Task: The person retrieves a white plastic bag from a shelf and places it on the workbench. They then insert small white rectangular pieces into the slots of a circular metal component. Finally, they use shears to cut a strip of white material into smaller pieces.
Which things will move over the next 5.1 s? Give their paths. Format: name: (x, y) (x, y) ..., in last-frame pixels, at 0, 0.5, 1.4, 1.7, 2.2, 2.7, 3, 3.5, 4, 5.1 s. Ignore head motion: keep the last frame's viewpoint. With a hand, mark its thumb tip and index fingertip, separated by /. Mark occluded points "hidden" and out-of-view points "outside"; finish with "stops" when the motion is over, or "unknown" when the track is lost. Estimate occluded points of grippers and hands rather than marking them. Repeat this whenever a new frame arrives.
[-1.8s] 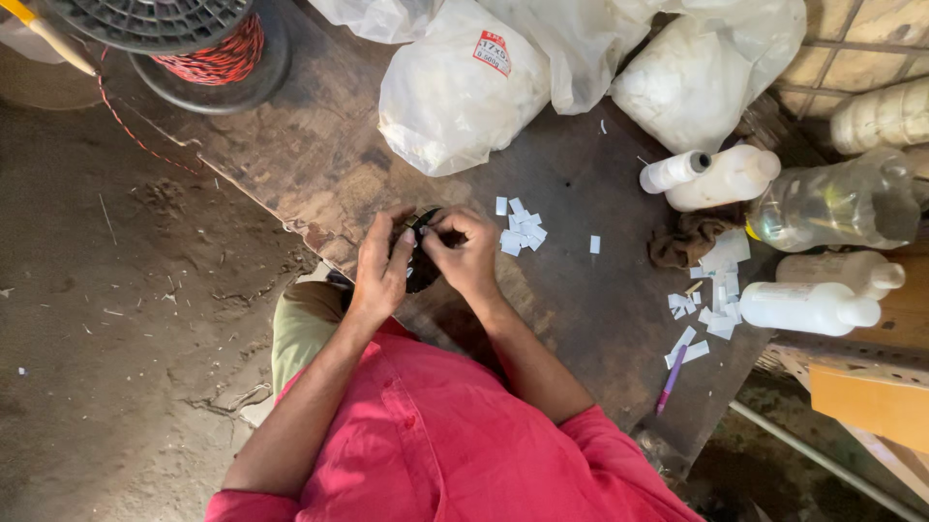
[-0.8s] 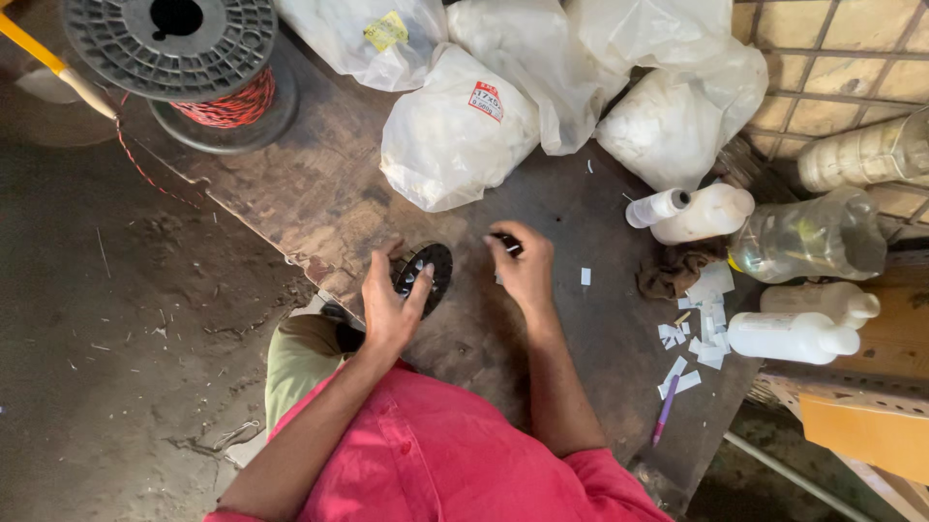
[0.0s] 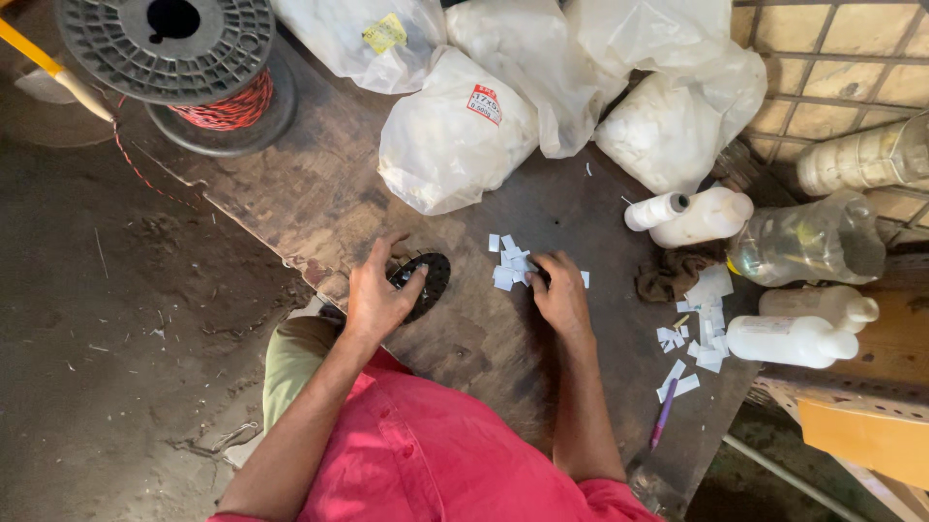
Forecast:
small white rectangular piece: (530, 267) (529, 270) (438, 259) (431, 262) (425, 261) (420, 257) hidden hidden hidden hidden
small white rectangular piece: (508, 242) (508, 242) (508, 242) (508, 242) (508, 242) (508, 242) (508, 242) (513, 231) (476, 250) hidden
left hand: (421, 269)/(405, 232) (421, 267)/(405, 233) (411, 261)/(427, 247) (409, 261)/(421, 244) (408, 260)/(411, 238) (417, 262)/(406, 234) (421, 256)/(404, 231) (421, 258)/(406, 232) (413, 247)/(412, 239) (413, 256)/(413, 236)
right hand: (530, 273)/(535, 257) (531, 275)/(537, 256) (440, 272)/(442, 261) (435, 268)/(438, 268) (427, 274)/(430, 263) (443, 251)/(446, 234) (510, 235)/(518, 225) (510, 237)/(517, 220) (479, 264)/(479, 248) (424, 257)/(432, 259)

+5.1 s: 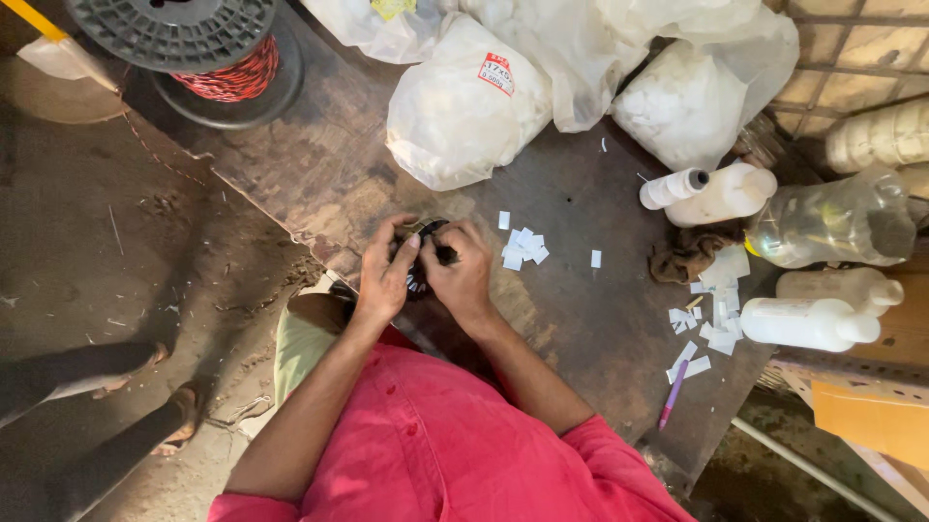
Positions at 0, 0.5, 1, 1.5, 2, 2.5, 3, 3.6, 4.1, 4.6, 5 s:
small white rectangular piece: hidden hidden hidden (546, 252) (529, 250) (432, 244) (429, 242) (428, 240) (427, 241) hidden hidden
left hand: (415, 237)/(415, 217) (413, 238)/(412, 217) (429, 239)/(406, 212) (428, 238)/(409, 213) (429, 237)/(418, 220) (412, 247)/(428, 234) (414, 235)/(414, 212) (414, 240)/(413, 221) (423, 243)/(406, 215) stops
right hand: (426, 238)/(434, 241) (430, 246)/(432, 235) (508, 224)/(512, 210) (540, 257)/(546, 244) (528, 255)/(533, 243) (436, 253)/(439, 244) (439, 242)/(442, 243) (435, 249)/(437, 240) (462, 226)/(466, 215) (539, 246)/(539, 234) (549, 242)/(547, 227)

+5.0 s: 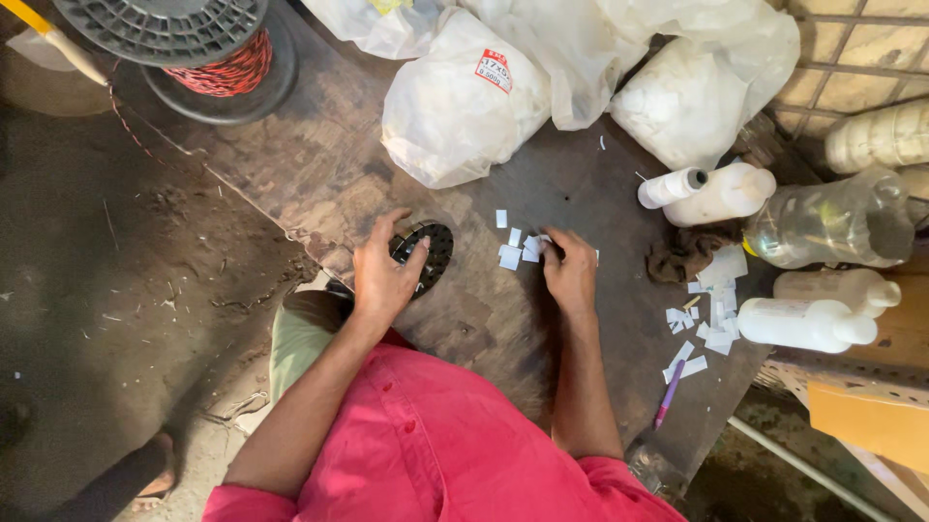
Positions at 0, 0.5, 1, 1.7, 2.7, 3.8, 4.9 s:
small white rectangular piece: (543, 239) (481, 251) (428, 243) hidden hidden hidden hidden
small white rectangular piece: hidden hidden hidden hidden hidden (552, 242) (425, 247)
left hand: (424, 241)/(406, 210) (423, 236)/(419, 220) (408, 246)/(423, 233) (410, 241)/(411, 219) (420, 248)/(400, 215) (425, 245)/(405, 215) (409, 244)/(411, 219)
right hand: (547, 243)/(545, 227) (483, 257)/(483, 240) (433, 251)/(435, 242) (425, 239)/(431, 240) (522, 238)/(526, 225) (553, 246)/(557, 228) (431, 248)/(435, 249)

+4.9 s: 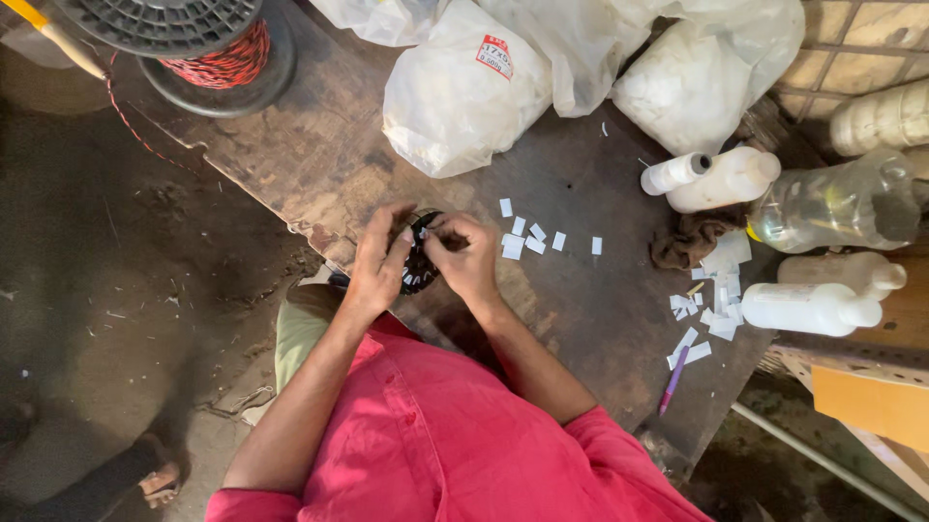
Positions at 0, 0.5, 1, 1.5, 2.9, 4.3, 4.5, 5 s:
small white rectangular piece: (505, 207) (505, 207) (505, 207) (498, 200) (430, 229) hidden hidden hidden
small white rectangular piece: (559, 241) (559, 241) (559, 241) (559, 241) (559, 241) hidden (563, 238) (475, 239)
left hand: (408, 231)/(409, 205) (407, 232)/(408, 208) (403, 235)/(402, 208) (416, 229)/(391, 197) (406, 233)/(414, 216) (418, 236)/(393, 208) (419, 233)/(395, 205) (421, 231)/(418, 219)
right hand: (430, 235)/(434, 236) (423, 229)/(430, 230) (419, 238)/(422, 226) (500, 205)/(508, 192) (434, 236)/(437, 238) (537, 222)/(539, 209) (563, 245)/(566, 229) (476, 248)/(479, 232)

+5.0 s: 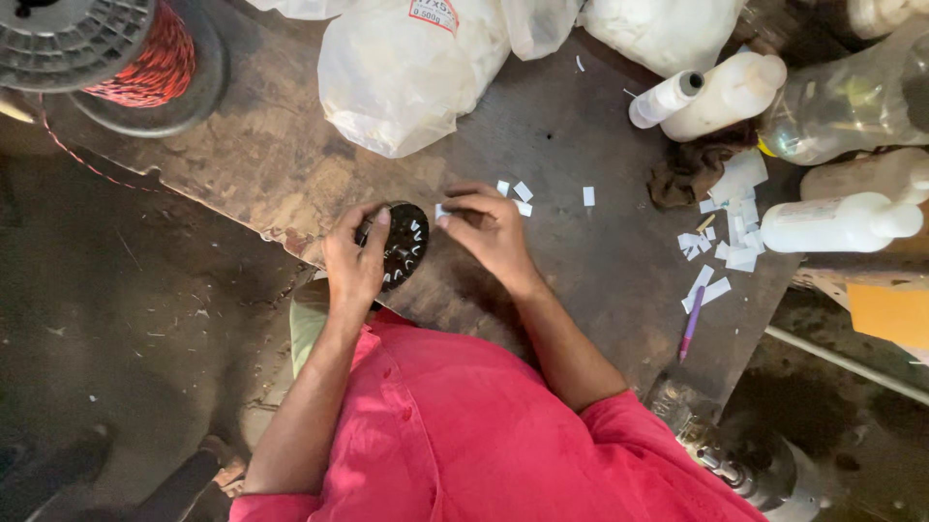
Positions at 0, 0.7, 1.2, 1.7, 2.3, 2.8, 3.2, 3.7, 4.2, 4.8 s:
small white rectangular piece: (441, 213) (385, 224) (384, 220) (375, 220) hidden hidden hidden hidden hidden hidden
small white rectangular piece: hidden hidden hidden hidden hidden (514, 195) (511, 196) (471, 207) (393, 206) (384, 217)
left hand: (383, 213)/(378, 201) (366, 223)/(367, 195) (363, 222)/(362, 196) (371, 222)/(359, 196) (380, 218)/(351, 182) (381, 219)/(354, 186) (384, 217)/(358, 187) (381, 213)/(366, 186) (365, 218)/(377, 201) (367, 214)/(366, 194)
right hand: (446, 221)/(446, 204) (393, 225)/(399, 224) (391, 228)/(390, 217) (403, 216)/(399, 190) (520, 203)/(520, 188) (512, 211)/(517, 189) (514, 206)/(516, 182) (475, 210)/(475, 199) (398, 220)/(399, 210) (392, 220)/(395, 221)

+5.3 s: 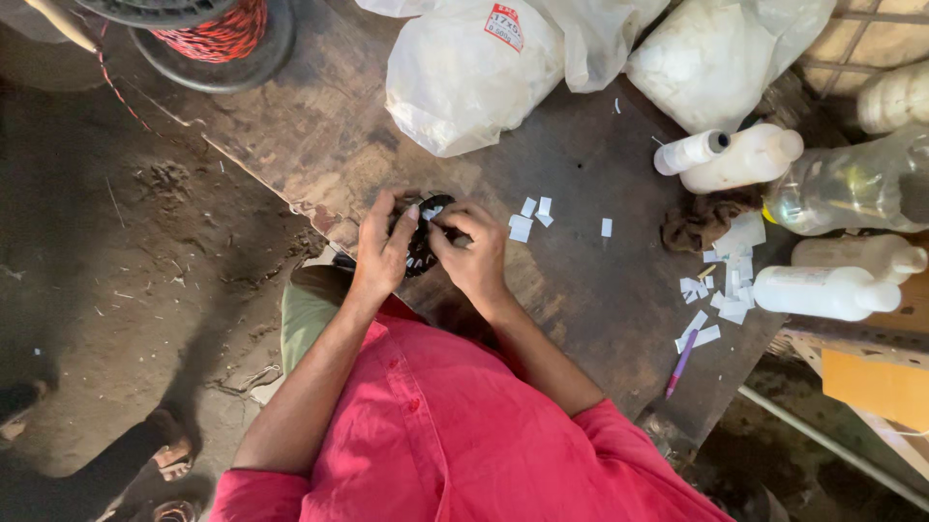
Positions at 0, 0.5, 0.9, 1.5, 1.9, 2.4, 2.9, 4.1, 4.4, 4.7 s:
small white rectangular piece: (544, 219) (544, 219) (539, 225) (530, 235) (521, 222) (509, 205) hidden hidden (579, 276) (579, 276)
small white rectangular piece: (520, 229) (520, 229) (516, 226) (513, 236) (507, 218) (499, 195) (556, 245) (566, 289) stops
left hand: (414, 210)/(415, 192) (416, 211)/(409, 186) (425, 216)/(404, 184) (426, 220)/(406, 188) (428, 222)/(408, 189) (431, 219)/(414, 190) (425, 217)/(408, 190) (424, 216)/(409, 190) stops
right hand: (433, 223)/(435, 214) (452, 208)/(460, 190) (520, 239)/(524, 210) (524, 241)/(528, 227) (483, 123)/(482, 110) (521, 196)/(540, 168) (551, 269)/(552, 245) (562, 207)/(564, 193) (602, 226)/(611, 213) (607, 237)/(613, 219)

